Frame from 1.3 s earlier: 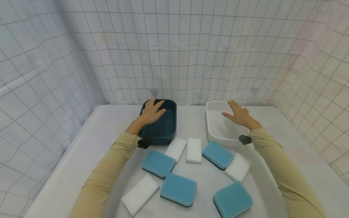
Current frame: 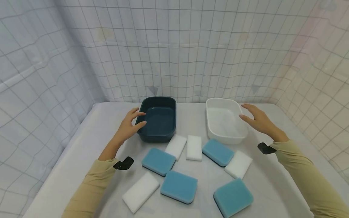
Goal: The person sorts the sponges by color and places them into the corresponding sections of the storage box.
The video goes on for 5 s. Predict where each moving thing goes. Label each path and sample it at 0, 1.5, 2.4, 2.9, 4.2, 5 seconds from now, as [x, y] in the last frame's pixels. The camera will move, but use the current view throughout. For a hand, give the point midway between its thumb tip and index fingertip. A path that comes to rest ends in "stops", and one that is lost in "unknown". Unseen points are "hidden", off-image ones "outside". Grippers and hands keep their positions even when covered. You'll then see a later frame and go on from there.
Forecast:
white sponge: [238, 165] [238, 165] [238, 165] [237, 165] [240, 163] [238, 156]
left hand: [140, 118] [137, 127] stops
right hand: [236, 111] [247, 137] [232, 165] [231, 168] [235, 167] [233, 161]

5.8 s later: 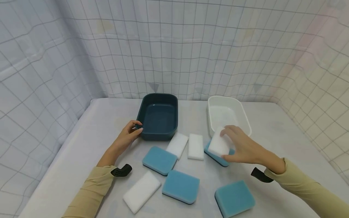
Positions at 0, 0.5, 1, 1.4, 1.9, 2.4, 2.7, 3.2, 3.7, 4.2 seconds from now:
white sponge: [220, 142] [211, 136] [204, 130] [197, 125] [192, 122] [185, 118] [178, 116] [170, 114] [164, 118] [157, 120]
right hand: [216, 146] [206, 141] [199, 133] [193, 129] [187, 125] [180, 122] [174, 119] [165, 117] [159, 120] [153, 122]

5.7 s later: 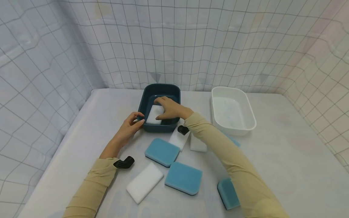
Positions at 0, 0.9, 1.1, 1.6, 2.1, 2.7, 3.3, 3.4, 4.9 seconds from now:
white sponge: [198, 144] [198, 144] [198, 144] [198, 144] [198, 144] [198, 144] [198, 144] [198, 144] [202, 136]
right hand: [150, 110] [156, 110] [160, 110] [170, 112] [179, 117] [187, 124] [189, 132] [189, 133] [193, 136]

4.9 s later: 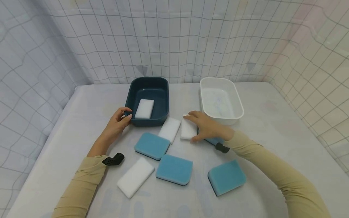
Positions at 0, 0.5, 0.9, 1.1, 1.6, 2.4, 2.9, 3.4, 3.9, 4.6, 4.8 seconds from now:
white sponge: [189, 128] [187, 121] [186, 110] [185, 106] [178, 104] [165, 98] [158, 98] [156, 101] [156, 105] [155, 108] [155, 108]
right hand: [182, 129] [180, 123] [179, 113] [178, 108] [172, 105] [159, 100] [152, 100] [150, 103] [151, 107] stops

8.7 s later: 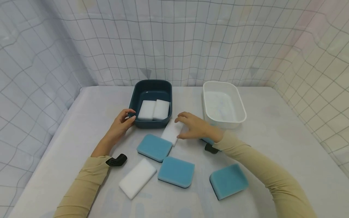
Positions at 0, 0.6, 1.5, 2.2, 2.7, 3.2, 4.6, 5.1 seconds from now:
white sponge: [172, 132] [171, 132] [171, 133] [177, 129] [178, 123] [177, 115] [165, 103] [158, 103]
right hand: [171, 129] [169, 136] [168, 136] [174, 132] [177, 127] [176, 119] [163, 107] [156, 107]

